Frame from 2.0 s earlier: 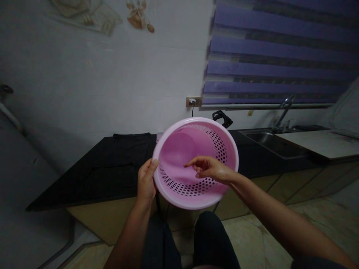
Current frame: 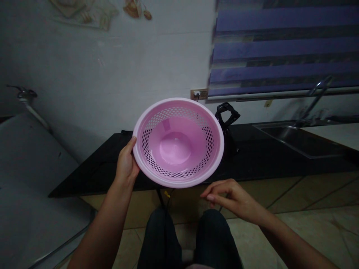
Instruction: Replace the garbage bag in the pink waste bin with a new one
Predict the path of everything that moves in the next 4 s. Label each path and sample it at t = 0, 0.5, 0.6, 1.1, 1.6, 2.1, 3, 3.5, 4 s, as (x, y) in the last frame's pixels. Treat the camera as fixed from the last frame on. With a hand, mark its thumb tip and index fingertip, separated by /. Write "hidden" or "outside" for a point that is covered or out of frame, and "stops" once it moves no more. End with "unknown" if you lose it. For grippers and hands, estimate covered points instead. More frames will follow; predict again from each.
pink plastic waste bin: (178, 143) (176, 148) (176, 149) (173, 146) (169, 140) (168, 137) (170, 139) stops
left hand: (137, 135)/(142, 135) (132, 141)/(136, 141) (131, 143)/(136, 142) (133, 143)/(135, 139) (131, 132)/(134, 130) (133, 123)/(136, 126) (139, 119)/(140, 122) (138, 118)/(142, 121) (134, 124)/(138, 131)
right hand: (206, 196)/(210, 207) (221, 174)/(219, 168) (224, 164)/(220, 159) (213, 134)/(213, 137) (203, 119)/(202, 128) (200, 116)/(198, 125) (197, 115)/(198, 122) stops

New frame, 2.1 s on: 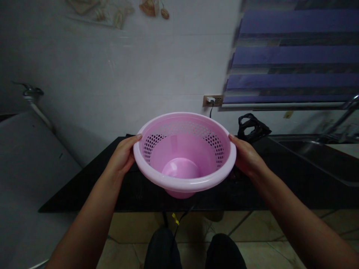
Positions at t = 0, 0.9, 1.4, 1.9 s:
left hand: (143, 136)/(146, 138) (149, 129)/(150, 132) (148, 128)/(151, 130) (143, 134)/(146, 142)
right hand: (227, 133)/(221, 142) (220, 129)/(218, 136) stops

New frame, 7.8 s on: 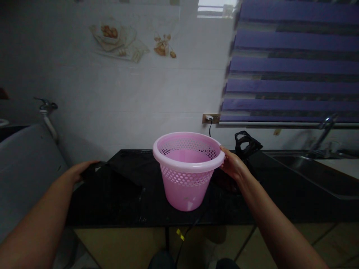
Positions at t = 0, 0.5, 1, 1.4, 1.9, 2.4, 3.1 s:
black plastic garbage bag: hidden (118, 184) (118, 177) (118, 171) (117, 162) (117, 157) (115, 151)
right hand: (218, 145)/(219, 153) (218, 145)/(220, 154) (218, 146)/(221, 154) (218, 146)/(219, 153) (218, 143)/(216, 150) (219, 145)/(218, 150) (228, 156)/(224, 163)

